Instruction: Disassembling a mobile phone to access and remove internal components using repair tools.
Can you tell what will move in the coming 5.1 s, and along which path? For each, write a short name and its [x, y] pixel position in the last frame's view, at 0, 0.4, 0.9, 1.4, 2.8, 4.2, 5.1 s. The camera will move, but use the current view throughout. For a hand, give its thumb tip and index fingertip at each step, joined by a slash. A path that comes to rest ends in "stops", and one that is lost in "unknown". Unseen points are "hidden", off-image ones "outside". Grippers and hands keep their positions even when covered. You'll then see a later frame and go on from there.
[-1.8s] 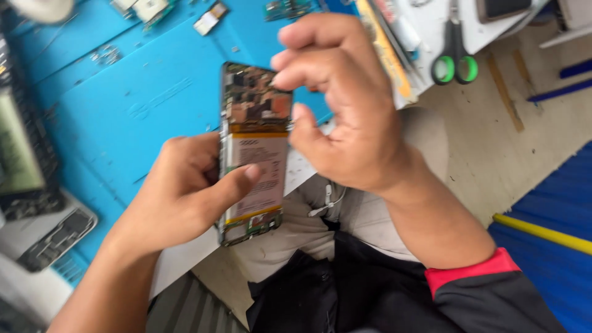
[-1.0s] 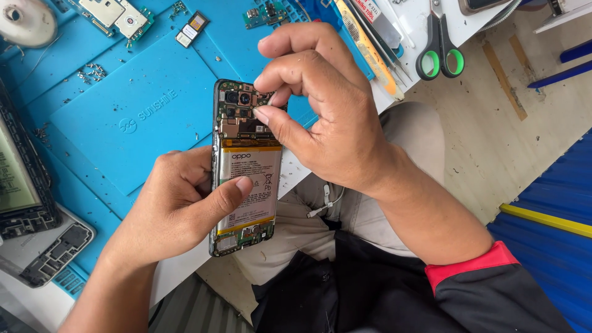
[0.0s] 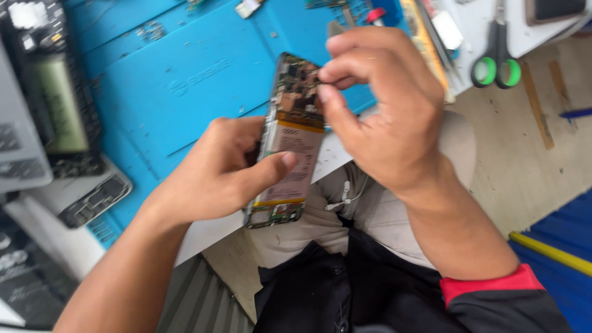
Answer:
right hand: [326, 74]/[330, 70] [332, 84]/[332, 83] [336, 88]/[332, 84] [333, 93]/[332, 86] [332, 88]/[333, 77] [370, 87]/[356, 100] [361, 100]/[360, 111]

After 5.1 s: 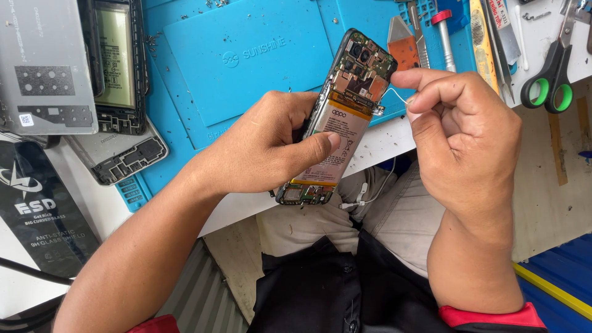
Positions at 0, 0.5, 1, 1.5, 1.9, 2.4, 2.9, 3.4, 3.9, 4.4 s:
green phone motherboard: [364, 69] [365, 68] [364, 73] [362, 73] [361, 75] [364, 72] [370, 74] [371, 75] [370, 76] [372, 81]
thin white antenna cable: [398, 94] [398, 104] [394, 114] [389, 120] [388, 122] [391, 117] [401, 121] [403, 129] stops
left hand: [337, 137]/[323, 147] [336, 137]/[338, 139] [337, 141]/[321, 150] [334, 140]/[331, 147] [335, 142]/[331, 147] [334, 139]/[328, 145] [329, 139]/[338, 138] [333, 138]/[347, 135] [332, 140]/[343, 136] [331, 142]/[350, 134]
right hand: [417, 98]/[415, 109] [414, 115]/[417, 127] [409, 125]/[425, 131] [401, 132]/[414, 137] [402, 133]/[412, 137] [404, 134]/[424, 139] [410, 136]/[425, 131] [507, 152]/[532, 103] [495, 144]/[516, 104] [488, 151]/[513, 112]

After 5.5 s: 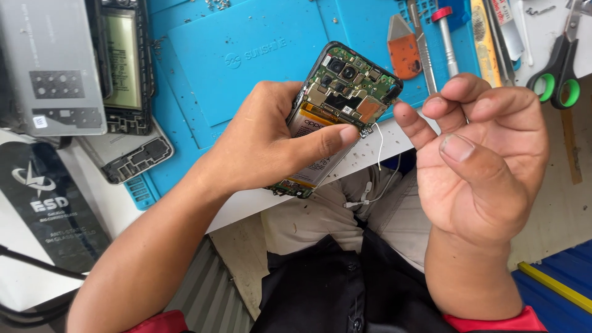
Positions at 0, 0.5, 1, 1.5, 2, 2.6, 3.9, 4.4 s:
green phone motherboard: [352, 88] [337, 75] [336, 77] [336, 78] [338, 79] [340, 77] [349, 83] [348, 85]
thin white antenna cable: [381, 142] [368, 136] [364, 141] [364, 143] [367, 137] [370, 134] [381, 135] [382, 130]
left hand: [354, 131]/[354, 121] [361, 109]/[353, 119] [365, 120]/[350, 118] [362, 129]/[349, 114] [361, 138]/[349, 110] [363, 137]/[346, 105] [344, 121]/[337, 113] [345, 122]/[329, 120]
right hand: [451, 146]/[481, 116] [439, 152]/[468, 116] [431, 158]/[463, 126] [436, 157]/[467, 121] [447, 141]/[466, 111] [454, 137]/[469, 111] [469, 132]/[476, 108] [415, 119]/[422, 66]

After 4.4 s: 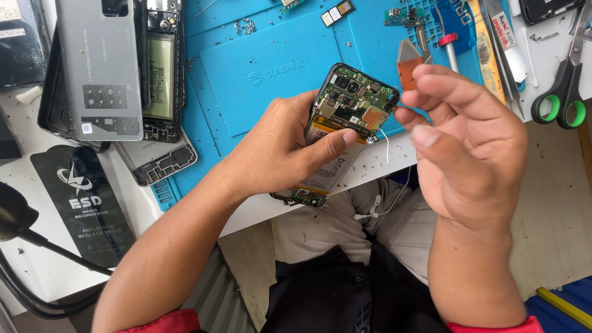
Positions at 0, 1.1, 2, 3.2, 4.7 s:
opened Oppo phone with battery: [335, 138] [327, 140] [311, 155] [311, 160] [319, 149]
green phone motherboard: [357, 102] [349, 99] [344, 116] [350, 127] [348, 108]
thin white antenna cable: [388, 142] [383, 147] [370, 161] [371, 173] [375, 152]
left hand: [353, 134]/[339, 133] [348, 128]/[324, 135] [340, 148]/[317, 148] [347, 156]/[306, 155] [346, 136]/[338, 143]
right hand: [418, 134]/[424, 86] [362, 89]/[377, 81] [364, 75]/[379, 107] [356, 114]/[376, 113] [388, 145]/[385, 103]

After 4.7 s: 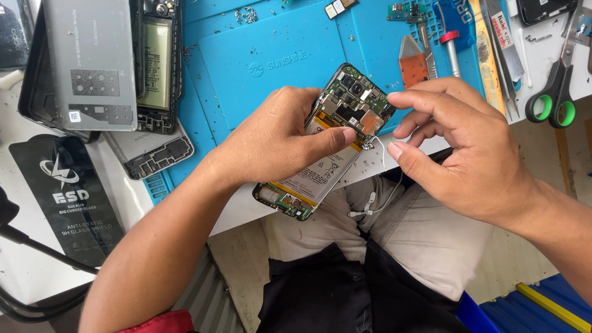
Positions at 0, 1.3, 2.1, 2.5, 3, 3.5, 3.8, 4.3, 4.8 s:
opened Oppo phone with battery: [326, 145] [327, 143] [330, 136] [330, 135] [330, 134] [334, 134] [334, 135] [332, 140] [330, 140]
green phone motherboard: [356, 104] [356, 99] [352, 89] [351, 87] [350, 86] [355, 91] [359, 96] [359, 101] [360, 101]
thin white antenna cable: [383, 149] [386, 141] [388, 128] [387, 127] [385, 126] [388, 132] [388, 138] [387, 139] hidden
left hand: [354, 132]/[344, 140] [355, 127]/[337, 137] [355, 117]/[342, 123] [357, 115]/[352, 121] [354, 116]/[337, 126] [356, 121]/[337, 126] [355, 126]/[327, 134] [354, 132]/[322, 136] [352, 132]/[322, 138]
right hand: [395, 143]/[393, 100] [439, 146]/[450, 106] [457, 152]/[489, 117] [444, 152]/[475, 122] [446, 146]/[473, 119] [438, 127]/[461, 100] [428, 124]/[454, 91] [396, 108]/[417, 61] [361, 144]/[379, 73]

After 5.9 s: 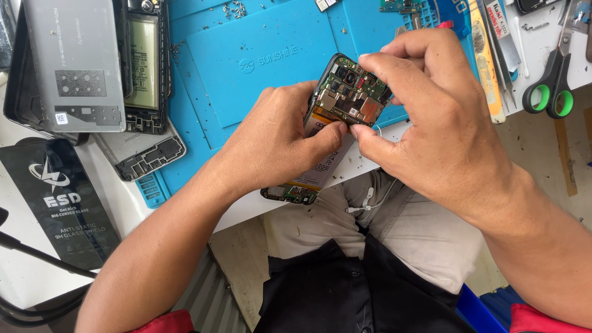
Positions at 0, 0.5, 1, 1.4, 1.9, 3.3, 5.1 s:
green phone motherboard: [352, 93] [356, 97] [356, 96] [357, 96] [359, 99] [505, 29] hidden
left hand: [337, 127]/[325, 131] [335, 130]/[318, 131] [335, 130]/[317, 131] [336, 125]/[316, 130] [337, 131]/[329, 131] [342, 114]/[293, 127] [344, 108]/[327, 121]
right hand: [364, 120]/[367, 55] [362, 129]/[365, 61] [361, 129]/[366, 63] [365, 126]/[368, 64] [366, 130]/[375, 64] [493, 61]/[536, 7] unknown

